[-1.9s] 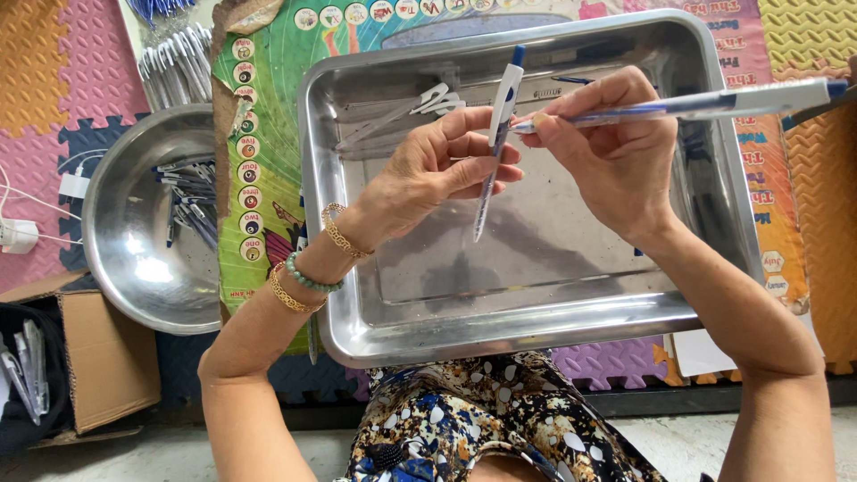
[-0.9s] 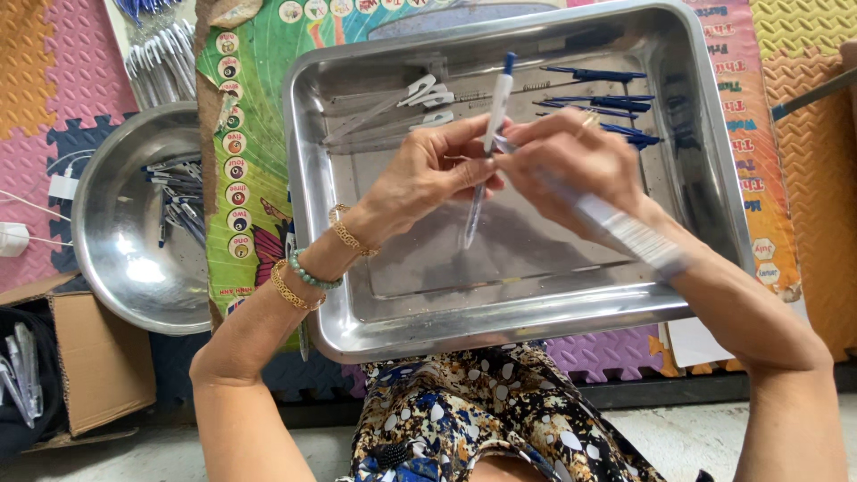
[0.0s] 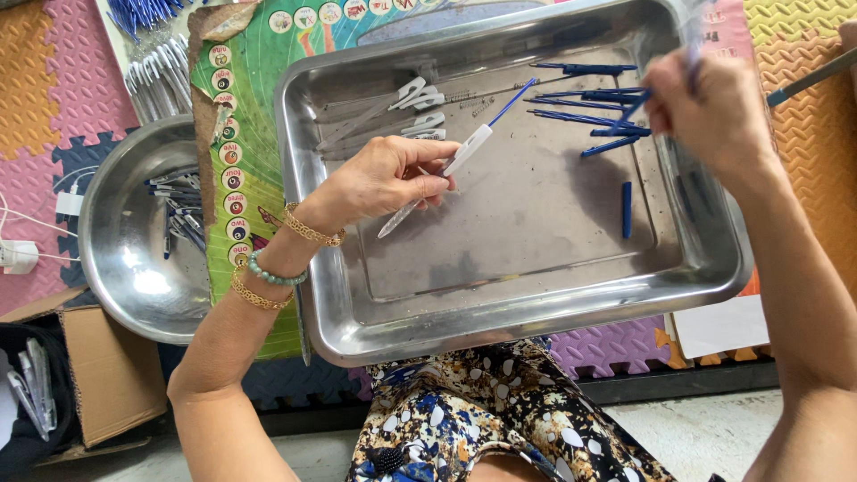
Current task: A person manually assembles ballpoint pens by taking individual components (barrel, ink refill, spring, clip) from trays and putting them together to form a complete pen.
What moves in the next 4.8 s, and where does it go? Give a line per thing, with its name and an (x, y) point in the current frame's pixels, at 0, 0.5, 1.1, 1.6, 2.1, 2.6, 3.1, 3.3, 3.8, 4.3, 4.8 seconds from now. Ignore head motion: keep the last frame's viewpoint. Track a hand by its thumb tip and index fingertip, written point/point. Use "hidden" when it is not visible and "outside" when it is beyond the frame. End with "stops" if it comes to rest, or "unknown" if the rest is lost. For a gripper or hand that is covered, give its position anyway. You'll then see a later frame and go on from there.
white and blue ballpoint pen: (695, 33) (613, 38) (647, 28) (639, 27) (616, 32) (819, 86) (793, 87) (782, 92) (796, 110) (796, 103) (805, 115)
pen with clear barrel and white clip: (437, 179) (449, 154) (386, 88) (387, 83) (379, 113) (391, 120) stops
pen with clear barrel and white clip: (304, 328) (304, 328) (304, 328) (304, 328) (304, 328) (304, 328) (304, 328) (304, 328) (272, 296) (212, 247) (343, 183)
blue pen plunger: (635, 106) (629, 169) stops
blue ink refill: (510, 103) (530, 104) (550, 68) (546, 65) (506, 93) stops
blue pen plunger: hidden hidden hidden hidden hidden hidden hidden hidden (292, 241) (225, 199) (346, 138)
left hand: (449, 188)/(473, 153) (448, 160)/(465, 166) (416, 84)/(416, 97) (420, 73)/(419, 89) (369, 131)/(367, 92) (204, 215)/(188, 192) (296, 276)/(267, 235) (311, 278)/(283, 235) (285, 276)/(284, 239) (226, 243)/(227, 201) (347, 194)/(360, 153)
right hand: (652, 65)/(645, 94) (560, 81)/(556, 96) (613, 35)/(600, 51) (604, 26)/(593, 47) (595, 49)/(585, 36) (790, 107)/(785, 112) (775, 108)/(768, 111) (766, 114)/(764, 115) (776, 121)/(770, 117) (772, 120)/(764, 125) (779, 133)/(774, 128)

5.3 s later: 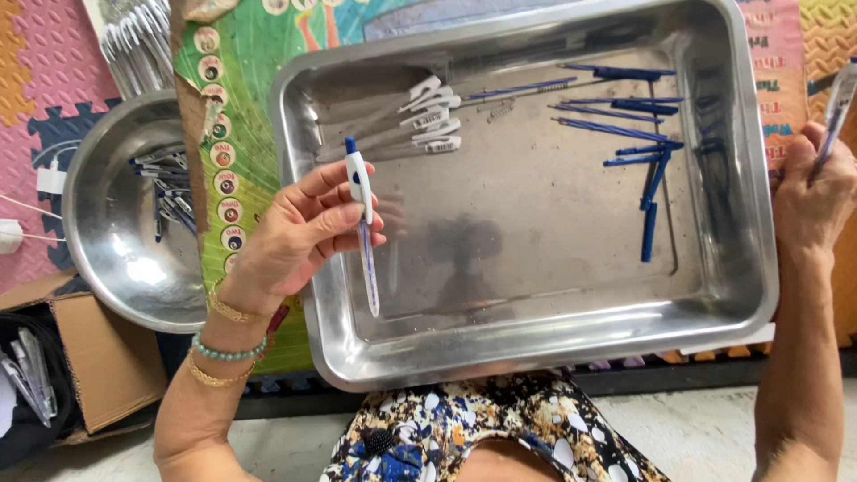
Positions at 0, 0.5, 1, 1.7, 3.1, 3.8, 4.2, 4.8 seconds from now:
white and blue ballpoint pen: (833, 120) (815, 148) (668, 144) (695, 142) (586, 274) (655, 233) (656, 62) (716, 61)
pen with clear barrel and white clip: (363, 225) (450, 194) (496, 203) (503, 183) (519, 175) (519, 183) (520, 208) (477, 201)
blue pen plunger: (351, 145) (450, 114) (527, 122) (530, 88) (545, 82) (556, 95) (580, 140) (641, 108)
left hand: (359, 214)/(368, 170) (452, 191)/(464, 140) (496, 206)/(518, 151) (502, 194)/(522, 144) (535, 181)/(534, 134) (531, 188)/(540, 148) (529, 212)/(555, 167) (491, 199)/(530, 141)
right hand: (804, 141)/(792, 139) outside/(822, 130) (550, 166)/(548, 155) (567, 150)/(567, 140) (530, 188)/(535, 201) (557, 187)/(563, 189) (593, 109)/(598, 134) (669, 91)/(655, 68)

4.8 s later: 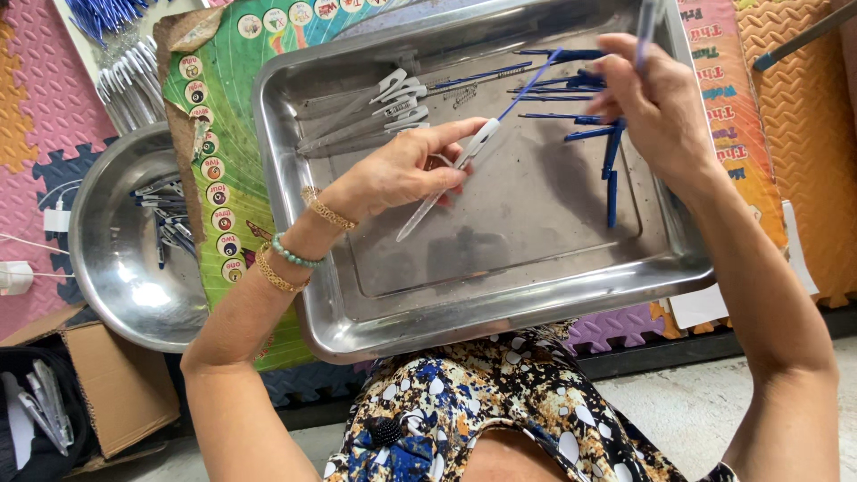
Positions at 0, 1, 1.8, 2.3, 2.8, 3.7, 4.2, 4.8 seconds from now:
white and blue ballpoint pen: (647, 29) (562, 24) (615, 66) (629, 85) (650, 107) (531, 217) (660, 188) (650, 181)
pen with clear barrel and white clip: (449, 179) (362, 111) (364, 124) stops
pen with clear barrel and white clip: hidden hidden hidden hidden (257, 199) (455, 183) (502, 203) (502, 202)
blue ink refill: (529, 84) (496, 72) (486, 82) stops
blue pen plunger: hidden hidden hidden hidden hidden (412, 144) (491, 130) (503, 136)
left hand: (461, 177)/(492, 122) (374, 122)/(387, 103) (297, 233)/(282, 214) (252, 205)/(256, 173) (266, 209)/(263, 189) (490, 215)/(491, 174) (508, 219)/(515, 167) (515, 223)/(520, 179)
right hand: (610, 61)/(598, 44) (541, 38)/(534, 29) (590, 91)/(584, 81) (601, 110)/(590, 106) (610, 139)/(594, 131) (521, 240)/(525, 220) (544, 206)/(558, 192) (538, 194)/(562, 180)

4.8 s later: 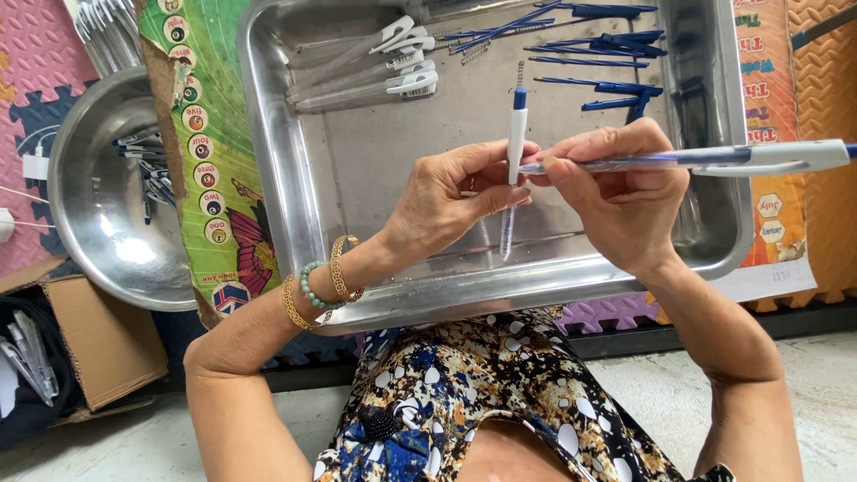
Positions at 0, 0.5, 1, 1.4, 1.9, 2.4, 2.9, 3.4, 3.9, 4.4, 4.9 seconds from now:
white and blue ballpoint pen: (683, 159) (572, 263) (640, 89) (636, 88) (722, 14) (692, 14) (660, 8) (534, 62) (544, 30) outside (756, 82)
pen with clear barrel and white clip: (513, 174) (517, 147) (516, 192) (506, 200) (447, 155) (443, 87) (356, 88) (349, 108) stops
blue pen plunger: (520, 99) (522, 55) (576, 57) (612, 59) (650, 61) (639, 67) (631, 68) hidden hidden hidden hidden
blue ink refill: hidden hidden hidden hidden hidden (532, 87) (519, 89) (512, 92) (510, 40) (500, 50) (500, 50)
left hand: (525, 198)/(535, 149) (524, 163)/(531, 119) (525, 202)/(551, 161) (512, 215)/(547, 174) (471, 145)/(444, 147) (459, 78)/(463, 87) (368, 74)/(372, 74) (467, 65)/(465, 83) (431, 69)/(443, 86) (243, 159)/(223, 120) (277, 195)/(274, 170)
right hand: (554, 167)/(582, 153) (531, 189)/(531, 148) (558, 118)/(553, 124) (565, 135)/(563, 140) outside/(715, 56) (670, 16)/(702, 64) (660, 21)/(662, 11) (535, 92)/(542, 73) (572, 41)/(580, 26) (751, 9)/(765, 7) (735, 106)/(732, 88)

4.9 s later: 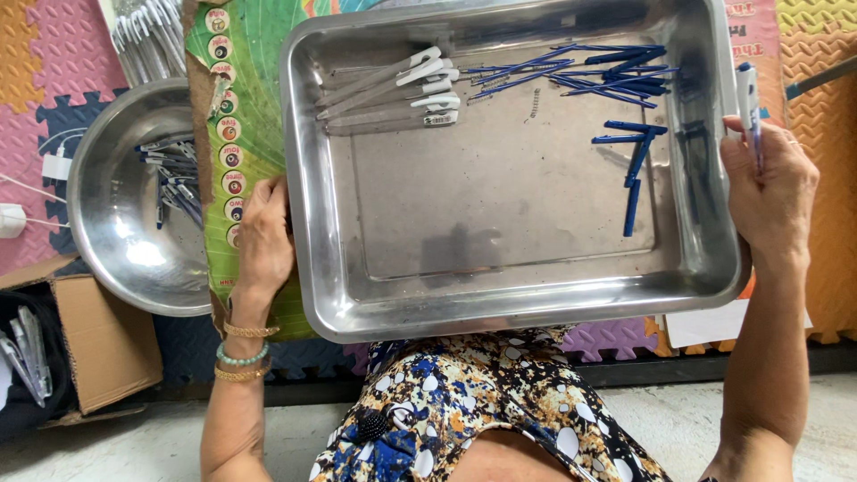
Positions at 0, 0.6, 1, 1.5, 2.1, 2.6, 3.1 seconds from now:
white and blue ballpoint pen: (753, 120) (836, 116) (809, 175) (692, 132) (639, 165) (675, 183) (660, 185)
pen with clear barrel and white clip: hidden (280, 257) (247, 270) (432, 154) (498, 245) (506, 201) (507, 197)
left hand: (296, 202)/(296, 178) (290, 225)/(276, 185) (253, 265)/(247, 230) (440, 174)/(443, 131) (503, 246)/(528, 221) (508, 215)/(531, 186) (510, 213)/(528, 180)
right hand: (733, 141)/(730, 125) (798, 134)/(770, 143) (829, 150)/(754, 177) (568, 188)/(558, 183) (549, 194)/(541, 185) (548, 199)/(554, 179) (534, 194)/(552, 182)

